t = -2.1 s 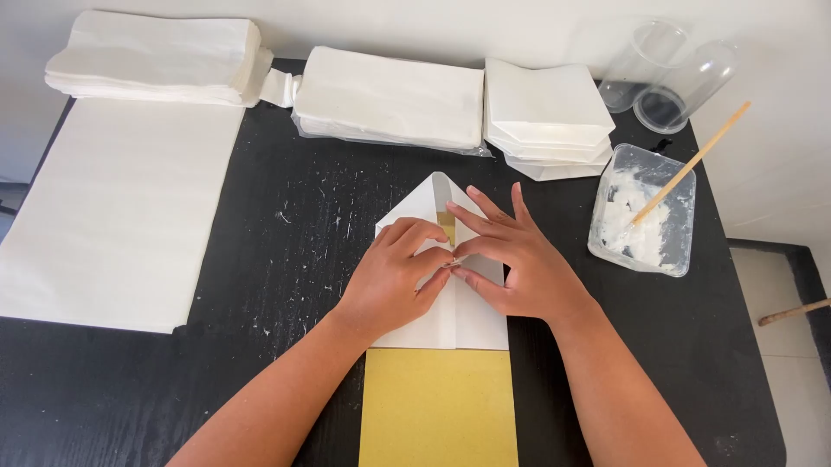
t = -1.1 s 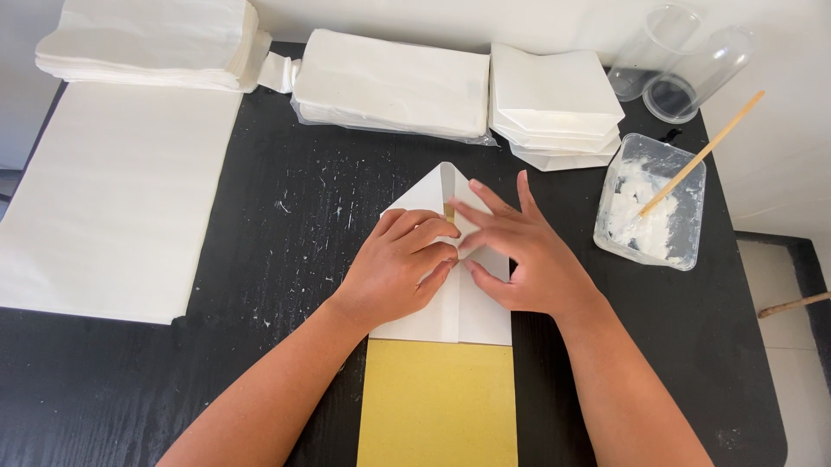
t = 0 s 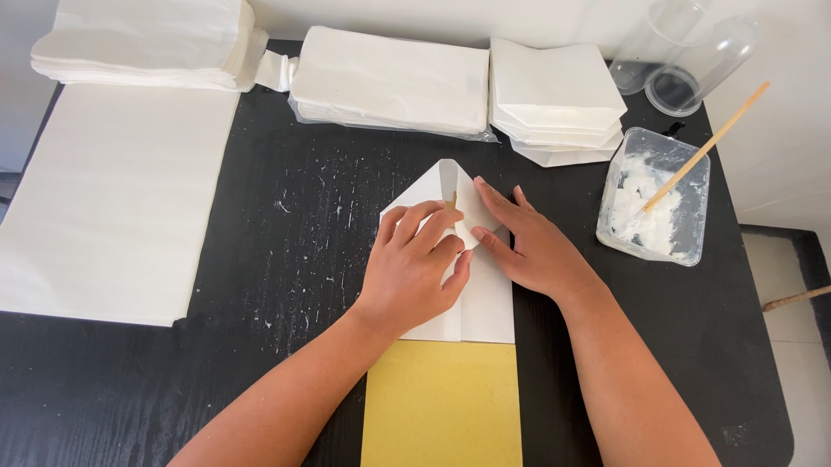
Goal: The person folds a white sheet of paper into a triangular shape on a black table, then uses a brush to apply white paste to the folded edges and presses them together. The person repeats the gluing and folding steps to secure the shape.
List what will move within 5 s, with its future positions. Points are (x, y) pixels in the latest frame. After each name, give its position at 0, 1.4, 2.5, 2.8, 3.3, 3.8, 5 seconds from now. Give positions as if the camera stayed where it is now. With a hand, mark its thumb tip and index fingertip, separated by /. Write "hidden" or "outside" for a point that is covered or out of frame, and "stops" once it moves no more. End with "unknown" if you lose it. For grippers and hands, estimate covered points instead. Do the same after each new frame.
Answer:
left hand: (465, 252)/(451, 254) (459, 254)/(452, 263) (462, 296)/(439, 228) (458, 314)/(443, 247) (440, 306)/(446, 266) (425, 294)/(436, 272) (423, 308)/(434, 285)
right hand: (478, 231)/(481, 185) (475, 234)/(481, 188) (463, 240)/(456, 193) (450, 254)/(448, 203) (445, 260)/(446, 206) (441, 272)/(446, 207) (449, 259)/(448, 207)

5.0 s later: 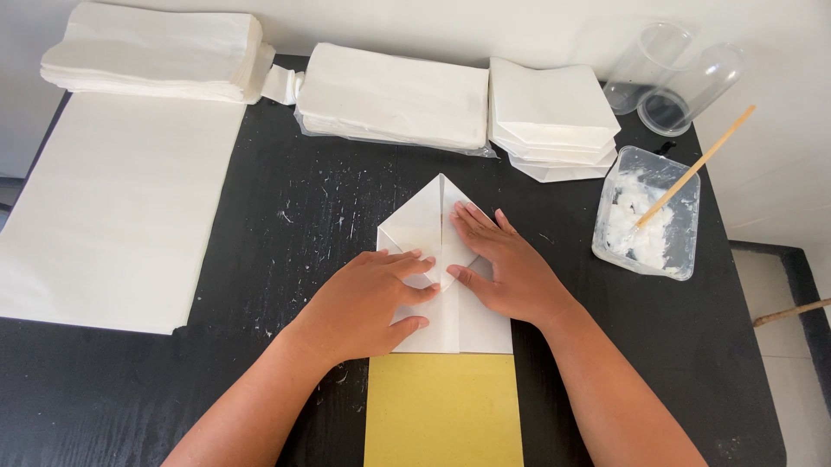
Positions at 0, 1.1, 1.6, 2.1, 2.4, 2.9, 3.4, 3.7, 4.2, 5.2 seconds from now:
white folded paper bag with yellow card insert: (443, 317) (443, 316) (443, 317) (444, 317) (441, 316) (443, 316) (449, 333) (452, 341) (453, 341) (453, 360)
left hand: (425, 319)/(435, 296) (428, 320)/(440, 294) (428, 316)/(437, 294) (433, 331)/(438, 303) (404, 282)/(423, 246) (415, 267)/(434, 241) (441, 317)/(452, 216) (444, 344)/(444, 223) (444, 320)/(445, 251) (423, 324)/(413, 322)
right hand: (450, 271)/(449, 220) (455, 258)/(449, 219) (458, 256)/(451, 223) (462, 257)/(453, 227) (466, 289)/(443, 262) (453, 285)/(435, 276) (443, 305)/(433, 297) (437, 322)/(430, 305) (443, 312)/(437, 308) (447, 307)/(442, 309)

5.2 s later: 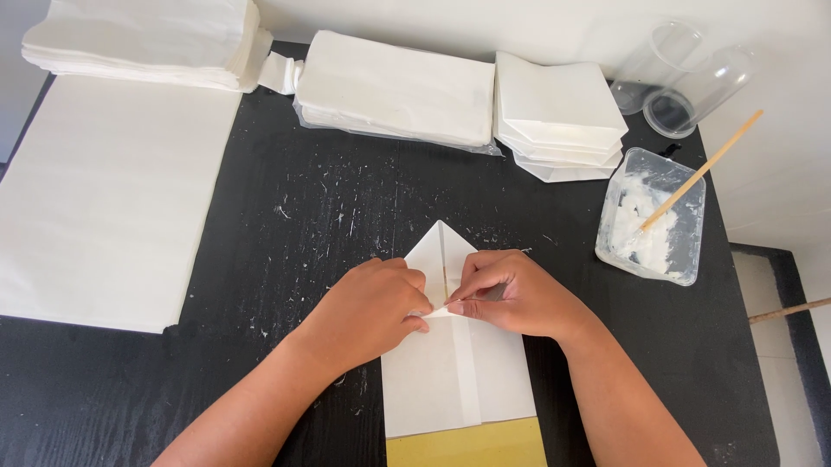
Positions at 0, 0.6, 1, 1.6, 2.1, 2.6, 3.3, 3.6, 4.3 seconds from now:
white folded paper bag with yellow card insert: (456, 363) (456, 366) (455, 367) (454, 368) (454, 367) (454, 365) (454, 364) (453, 366) (444, 341)
left hand: (425, 326)/(414, 324) (413, 360)/(427, 318) (431, 351)/(428, 339) (435, 346)/(437, 325) (439, 321)/(442, 313) (425, 311)/(430, 303) (427, 301)/(424, 289) (434, 298)/(406, 263) (437, 274)/(414, 233)
right hand: (451, 309)/(446, 311) (443, 348)/(446, 354) (450, 348)/(441, 349) (460, 345)/(448, 349) (452, 315)/(445, 314) (449, 291)/(443, 288) (460, 270)/(472, 258) (451, 279)/(482, 263) (455, 283)/(475, 217)

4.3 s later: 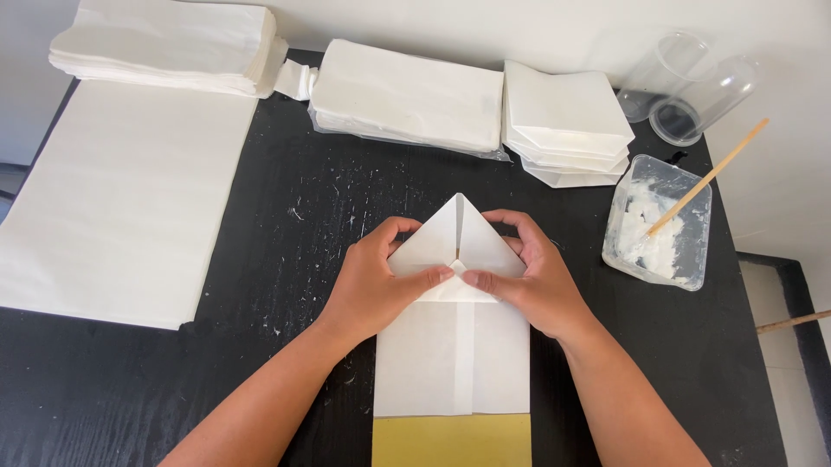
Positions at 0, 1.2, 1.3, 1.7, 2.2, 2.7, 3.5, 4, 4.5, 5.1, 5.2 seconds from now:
white folded paper bag with yellow card insert: (453, 341) (456, 305) (458, 308) (470, 325) (478, 339) (453, 386) (460, 374) (472, 369) (470, 367) (473, 350) (472, 350)
left hand: (447, 275)/(424, 235) (447, 255)/(427, 233) (446, 259)/(428, 236) (458, 282)/(442, 263) (463, 301)/(447, 288) (453, 285)/(449, 281) (434, 287)/(436, 258) (436, 282)/(443, 254) (456, 283)/(469, 264) (452, 274)/(453, 253) (453, 275)/(453, 252)
right hand: (464, 284)/(483, 221) (476, 248)/(490, 218) (494, 244)/(496, 224) (476, 256)/(505, 256) (469, 264)/(502, 262) (424, 334)/(451, 322) (439, 312)/(469, 304) (441, 297)/(470, 291) (440, 295)/(467, 291) (464, 276)/(490, 276) (463, 277)/(488, 274)

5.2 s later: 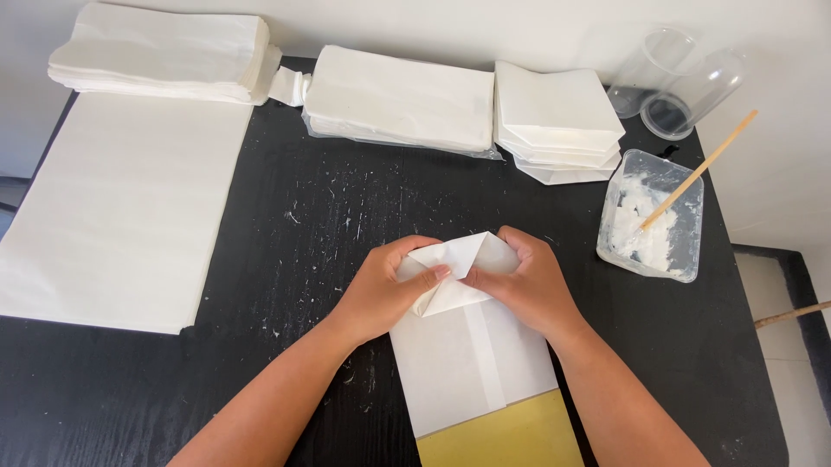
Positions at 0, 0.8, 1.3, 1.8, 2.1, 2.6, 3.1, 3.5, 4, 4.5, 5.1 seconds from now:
white folded paper bag with yellow card insert: (470, 344) (465, 352) (464, 350) (457, 349) (460, 348) (461, 324) stops
left hand: (448, 270)/(449, 248) (442, 275)/(446, 250) (454, 281)/(446, 264) (422, 245)/(433, 258) (446, 274)/(439, 266) (458, 300)/(422, 215) (440, 286)/(433, 265) (440, 282)/(442, 273) (450, 296)/(450, 275) (458, 298)/(465, 286) (456, 303)/(465, 294)
right hand: (459, 273)/(485, 269) (461, 263)/(483, 267) (460, 261)/(480, 266) (455, 263)/(477, 264) (457, 262)/(479, 262) (511, 215)/(500, 229) (478, 254)/(490, 238) (491, 255)/(485, 247) (497, 256)/(485, 247) (500, 257)/(487, 249) (541, 231)/(532, 216)

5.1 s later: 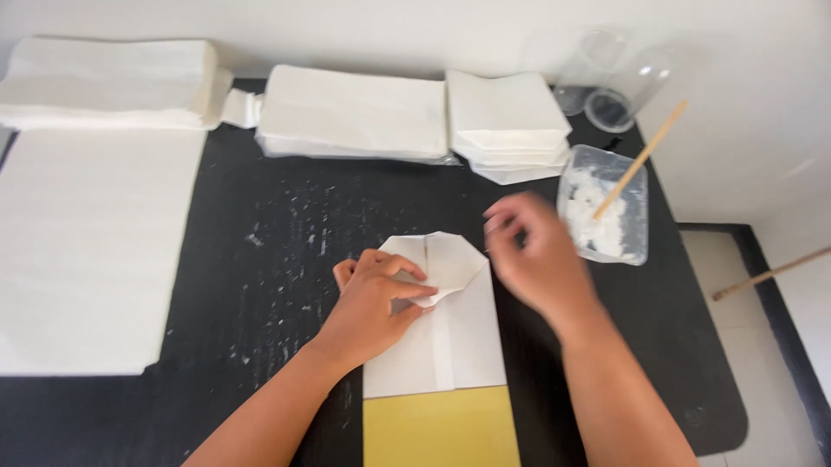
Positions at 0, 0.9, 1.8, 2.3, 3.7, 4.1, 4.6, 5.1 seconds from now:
wooden paste brush stick: (640, 160) (647, 161) (769, 142) (781, 151) (568, 212) stops
left hand: (423, 309)/(432, 299) (426, 306)/(433, 285) (424, 321)/(428, 274) (429, 310)/(439, 273) (456, 351)/(463, 316) (452, 354)/(458, 317) (452, 354)/(450, 325) (455, 354)/(449, 325)
right hand: (496, 232)/(487, 218) (638, 168)/(628, 168) (713, 157)/(718, 152) (726, 156)/(735, 157) (521, 221)/(534, 214) (512, 225)/(525, 219) stops

